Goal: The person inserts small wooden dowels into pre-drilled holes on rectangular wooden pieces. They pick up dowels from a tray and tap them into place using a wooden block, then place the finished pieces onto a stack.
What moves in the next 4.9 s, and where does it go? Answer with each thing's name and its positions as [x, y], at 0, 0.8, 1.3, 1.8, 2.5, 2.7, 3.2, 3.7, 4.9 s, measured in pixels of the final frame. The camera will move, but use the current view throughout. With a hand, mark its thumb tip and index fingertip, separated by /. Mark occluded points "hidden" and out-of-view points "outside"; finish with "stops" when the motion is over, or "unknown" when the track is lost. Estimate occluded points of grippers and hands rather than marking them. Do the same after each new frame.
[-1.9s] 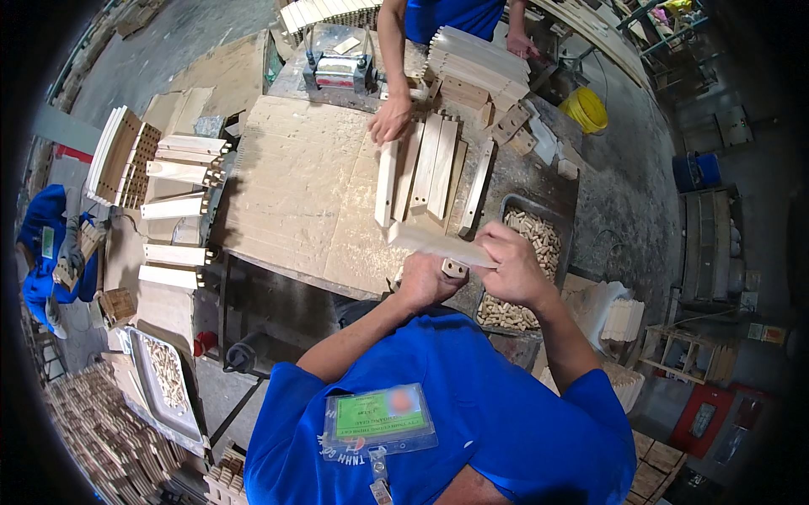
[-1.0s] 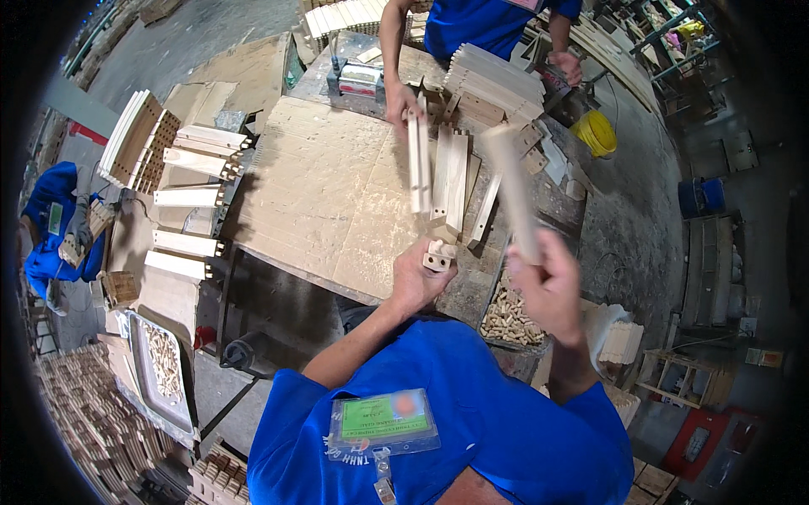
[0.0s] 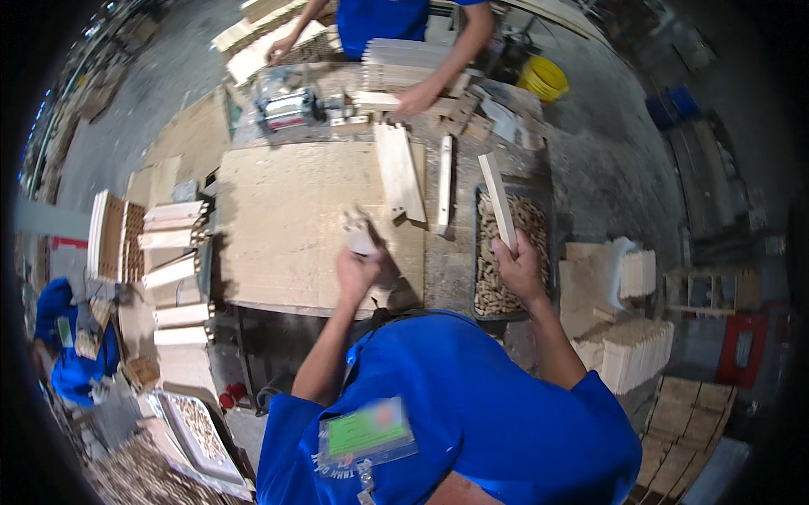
long wooden tapping block: [498, 202] [502, 210] [485, 217] [442, 243] [448, 238] [425, 249] [474, 214] [401, 263] [454, 247]
wooden rail with dowel holes: [359, 235] [364, 206] stops
wooden rail with dowel holes: [373, 268] [416, 263] [427, 266] [417, 267] [418, 270] [419, 272] [420, 268] [417, 278] [410, 265]
small wooden dowel: hidden hidden [471, 254] [439, 266] [440, 267] [436, 270] [445, 262] hidden [436, 256]
small wooden dowel: hidden hidden [469, 272] [439, 286] [446, 284] [448, 278] [453, 262] hidden [423, 259]
left hand: [382, 247]/[371, 244] [433, 268]/[421, 262] [440, 275]/[426, 269] [436, 275]/[425, 264] [435, 277]/[425, 263] [436, 279]/[428, 262] [435, 275]/[424, 260] [440, 273]/[430, 258] [430, 265]/[418, 255]
right hand: [498, 242]/[499, 235] [494, 233]/[500, 229] [470, 260]/[466, 253] [439, 272]/[436, 260] [447, 272]/[452, 264] [449, 272]/[450, 264] [458, 263]/[458, 254] [441, 266]/[435, 258] [462, 283]/[467, 273]

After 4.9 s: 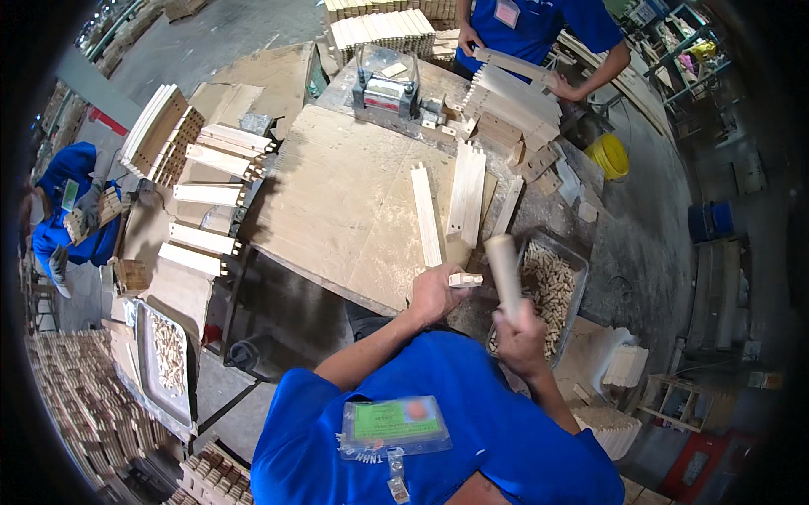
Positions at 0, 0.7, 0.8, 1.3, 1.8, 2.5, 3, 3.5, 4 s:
long wooden tapping block: [506, 278] [495, 280] [497, 286] [440, 296] [406, 293] [356, 239] [262, 251] [238, 213] [282, 175]
wooden rail with dowel holes: [464, 280] [431, 193] stops
bunch of doweled wooden rails: [210, 194] [210, 194] [210, 194] [210, 194] [207, 195] [219, 169] [221, 172] [220, 167] [227, 161]
left hand: [468, 287]/[460, 273] [448, 214]/[423, 198] [433, 242]/[414, 224] [336, 297]/[326, 293] [204, 242]/[182, 264] [228, 198]/[206, 194] [242, 143]/[234, 124] [239, 137]/[232, 132] [240, 137]/[231, 142]
right hand: [502, 312]/[508, 305] [486, 311]/[491, 300] [487, 314]/[492, 302] [448, 321]/[447, 307] [410, 318]/[414, 305] [347, 270]/[357, 272] [254, 275]/[253, 264] [218, 201]/[229, 202] [259, 177]/[267, 173]

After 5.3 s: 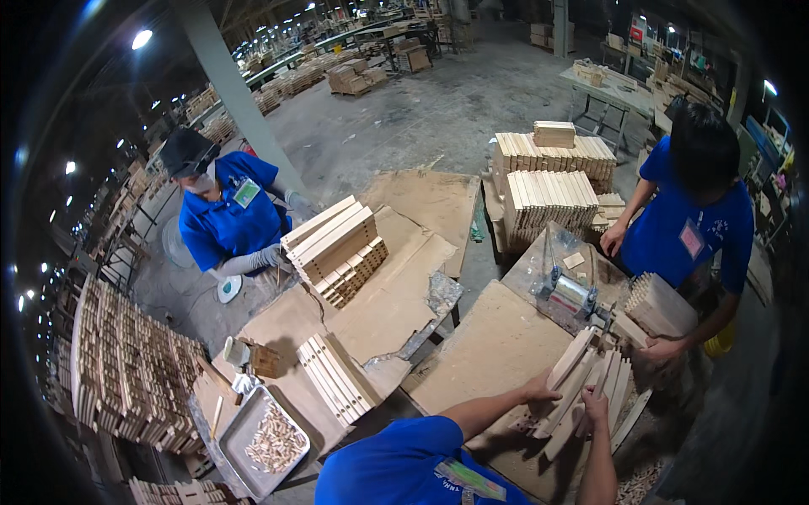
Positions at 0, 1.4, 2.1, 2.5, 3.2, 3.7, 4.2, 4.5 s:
long wooden tapping block: [597, 385] [447, 371] [346, 311] [428, 373] [484, 445] [537, 433] [578, 459] [573, 451]
bundle of drilled wooden rails: [335, 379] [335, 379] [332, 377] [331, 379] [360, 381] [490, 426] [545, 461] [543, 454]
left hand: [568, 394]/[557, 360] [342, 392]/[330, 369] [330, 390]/[334, 362] [344, 383]/[357, 371] [362, 398]/[367, 364] [485, 459]/[500, 429] [536, 481]/[560, 453] [553, 480]/[554, 442]
right hand: [579, 388]/[582, 386] [443, 393]/[442, 381] [344, 327]/[341, 303] [424, 381]/[423, 368] [477, 447]/[473, 447] [510, 464]/[511, 459] [551, 494]/[571, 480] [549, 485]/[565, 476]

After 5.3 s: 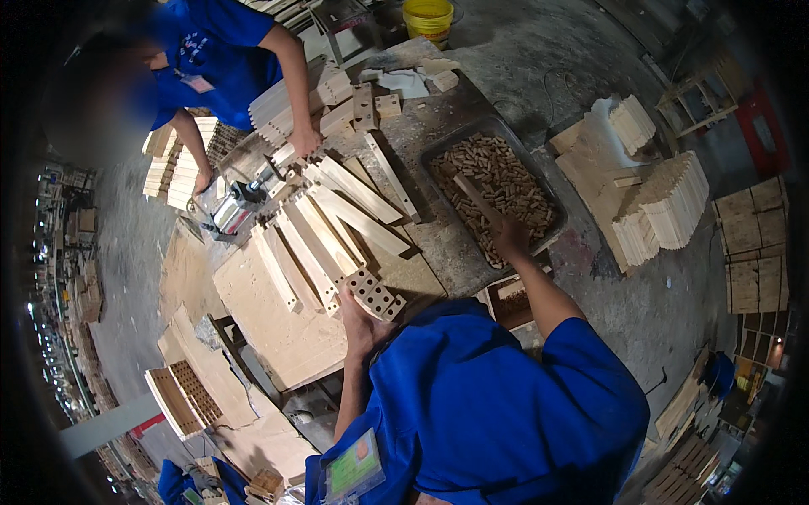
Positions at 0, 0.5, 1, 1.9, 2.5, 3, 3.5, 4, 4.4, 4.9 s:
long wooden tapping block: [478, 202] [453, 203] [468, 180] [353, 268] [347, 256] [356, 240] [329, 188] [316, 296] [322, 308] [322, 301]
bundle of drilled wooden rails: [373, 295] [381, 291] [386, 289] [389, 286] [396, 282] [398, 269] [373, 287] stops
left hand: [374, 293]/[364, 275] [400, 297]/[366, 271] [406, 301]/[366, 270] [400, 300]/[362, 270] [405, 298]/[371, 265] [411, 288]/[381, 256] [396, 294]/[355, 271] [395, 299]/[348, 273] [393, 297]/[355, 278] [390, 294]/[352, 277]
right hand: [491, 229]/[496, 218] [468, 226]/[469, 213] [462, 217]/[465, 220] [390, 271]/[391, 258] [389, 255]/[390, 242] [398, 239]/[392, 230] [374, 222]/[375, 214] [349, 282]/[343, 273] [354, 276]/[348, 272] [353, 274]/[346, 267]

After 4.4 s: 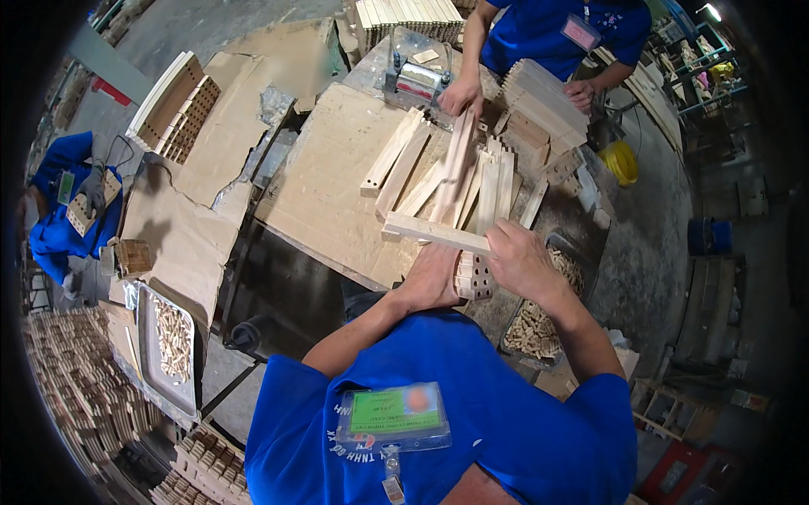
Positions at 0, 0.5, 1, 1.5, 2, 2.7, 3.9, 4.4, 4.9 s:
long wooden tapping block: [437, 234] [444, 230] [436, 223] [460, 214] [445, 230] [447, 206] [582, 251] [471, 239] [529, 206]
bundle of drilled wooden rails: [474, 275] [475, 272] [473, 267] [475, 265] [475, 262] [470, 255] [454, 250] [449, 250] [446, 251]
left hand: [469, 287]/[470, 245] [471, 283]/[470, 243] [470, 281]/[467, 239] [468, 285]/[467, 233] [468, 279]/[464, 232] [467, 280]/[459, 224] [462, 276]/[445, 222] [456, 272]/[438, 222] [451, 274]/[434, 221]
right hand: [491, 251]/[497, 245] [492, 248]/[499, 240] [486, 245]/[493, 240] [485, 244]/[493, 234] [489, 236]/[487, 230] [470, 235]/[472, 218] [506, 288]/[513, 268] [497, 280]/[503, 270] [501, 267]/[511, 255]

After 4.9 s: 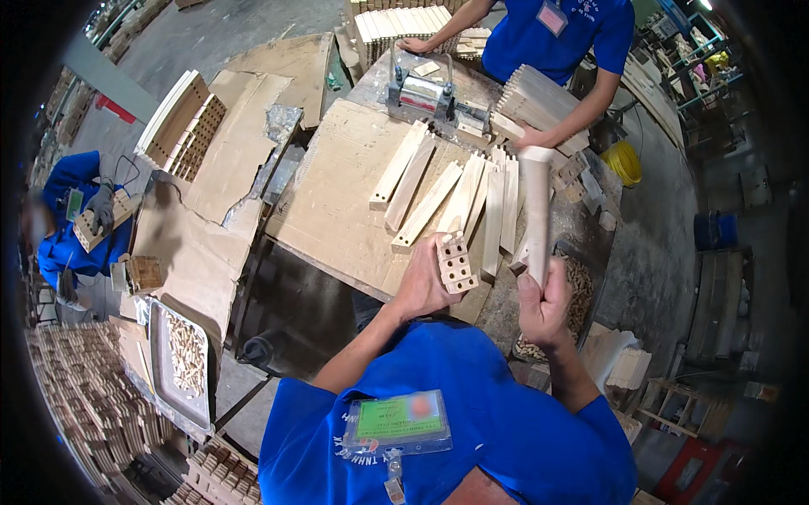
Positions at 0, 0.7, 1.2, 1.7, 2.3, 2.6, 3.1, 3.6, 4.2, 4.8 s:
long wooden tapping block: [536, 215] [472, 179] [552, 257] [550, 294] [528, 268] [549, 280] [548, 333] [568, 299] [544, 248] [544, 257]
bundle of drilled wooden rails: [456, 263] [443, 264] [443, 276] [456, 272] [466, 257] [476, 263] [487, 280] [495, 282] [489, 278] [483, 271]
left hand: [462, 285]/[444, 233] [466, 282]/[434, 233] [462, 297]/[446, 249] [471, 299]/[465, 253] [481, 290]/[483, 239] [498, 290]/[511, 246] [499, 294]/[515, 261] [487, 310]/[512, 266] [486, 301]/[512, 269] [464, 301]/[497, 271]
right hand: [511, 276]/[520, 264] [456, 229]/[462, 226] [539, 268]/[541, 278] [540, 321]/[546, 314] [519, 306]/[518, 304] [532, 308]/[535, 306] [531, 318]/[529, 319] [537, 311]/[530, 316] [512, 283]/[517, 292] [520, 291]/[528, 285]

